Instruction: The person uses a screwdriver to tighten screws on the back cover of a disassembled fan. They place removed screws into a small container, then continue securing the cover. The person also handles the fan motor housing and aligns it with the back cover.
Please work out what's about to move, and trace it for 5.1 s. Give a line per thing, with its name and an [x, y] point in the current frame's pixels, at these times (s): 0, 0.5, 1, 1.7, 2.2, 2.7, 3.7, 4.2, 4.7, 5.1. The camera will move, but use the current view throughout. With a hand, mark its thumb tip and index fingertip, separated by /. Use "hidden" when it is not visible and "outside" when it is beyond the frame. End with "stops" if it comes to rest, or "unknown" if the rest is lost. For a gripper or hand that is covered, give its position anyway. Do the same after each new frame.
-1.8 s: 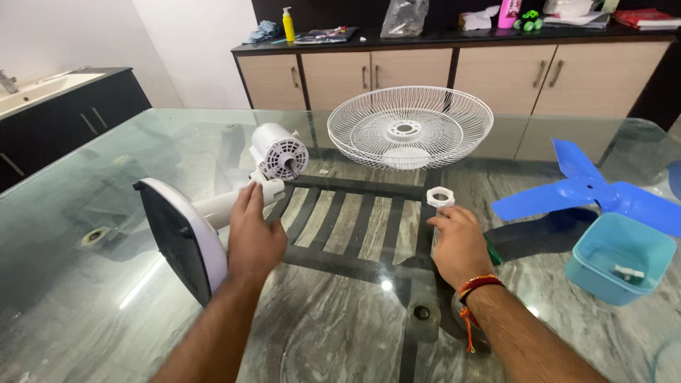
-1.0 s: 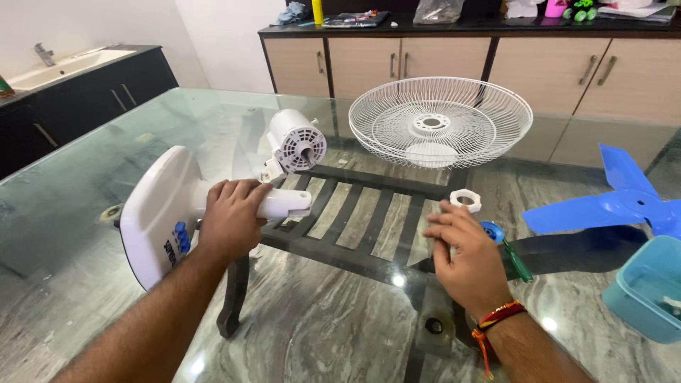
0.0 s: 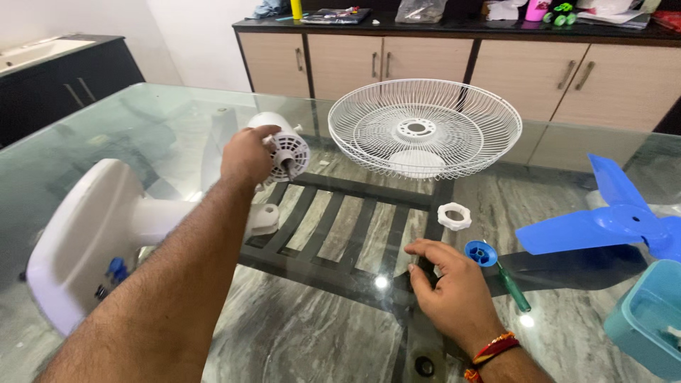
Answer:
white fan motor housing: [279, 147] [336, 197] [397, 247] [403, 249] [402, 250] [411, 252] [398, 260] [393, 253] [391, 245] [380, 255]
left hand: [270, 147]/[279, 130] [330, 194]/[339, 176] [395, 264]/[392, 231] [402, 279]/[417, 249] [397, 284]/[419, 238] [399, 281]/[418, 238] [412, 251]/[415, 199] [394, 236]/[401, 191] [392, 221]/[395, 195] [333, 212]/[341, 207]
right hand: [412, 267]/[407, 249] [420, 272]/[417, 253] [421, 270]/[423, 250] [399, 276]/[416, 256] [399, 278]/[416, 255] [400, 281]/[415, 259] [388, 285]/[407, 266] [389, 287]/[405, 260] [387, 270]/[388, 249] [379, 281]/[422, 216]

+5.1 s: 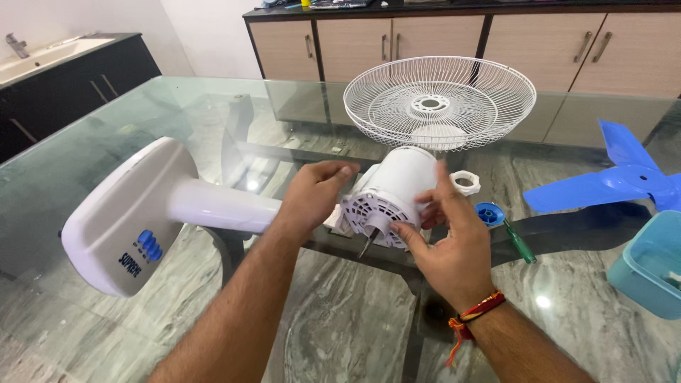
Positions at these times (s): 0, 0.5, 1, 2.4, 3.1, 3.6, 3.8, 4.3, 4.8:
white fan motor housing: [395, 196] [399, 192] [413, 195] [416, 197] [398, 193] [402, 192] [405, 193] [404, 200] [407, 204]
left hand: [349, 170]/[357, 167] [351, 207]/[350, 197] [389, 216]/[373, 190] [387, 233]/[382, 189] [411, 207]/[416, 176] [387, 212]/[403, 190] [402, 221]/[403, 190] [433, 181]/[436, 161] [417, 160]/[408, 154]
right hand: [394, 229]/[435, 165] [406, 233]/[423, 195] [414, 218]/[424, 191] [419, 224]/[427, 202] [404, 239]/[426, 206] [416, 228]/[423, 207] [417, 231]/[415, 196] [395, 248]/[440, 194] [401, 245]/[454, 178]

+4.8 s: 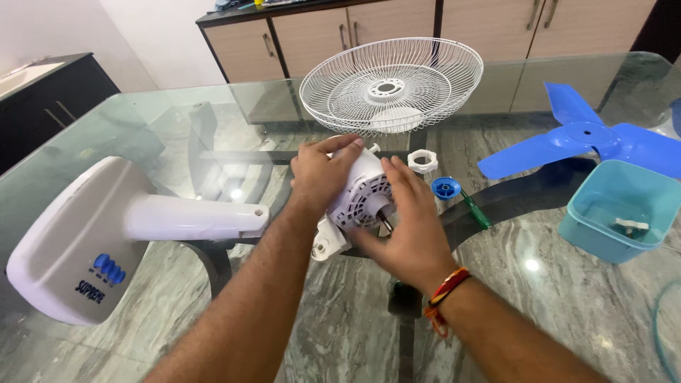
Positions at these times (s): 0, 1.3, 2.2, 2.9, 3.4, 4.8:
white fan motor housing: [353, 191] [355, 187] [369, 183] [366, 183] stops
left hand: [358, 148]/[351, 143] [357, 152]/[359, 143] [399, 168]/[383, 166] [402, 157]/[407, 164] [415, 145]/[393, 167] [397, 154]/[387, 160]
right hand: [351, 232]/[388, 160] [346, 235]/[383, 159] [350, 215]/[419, 159] [353, 215]/[430, 157] [353, 215]/[444, 148] [345, 228]/[411, 148]

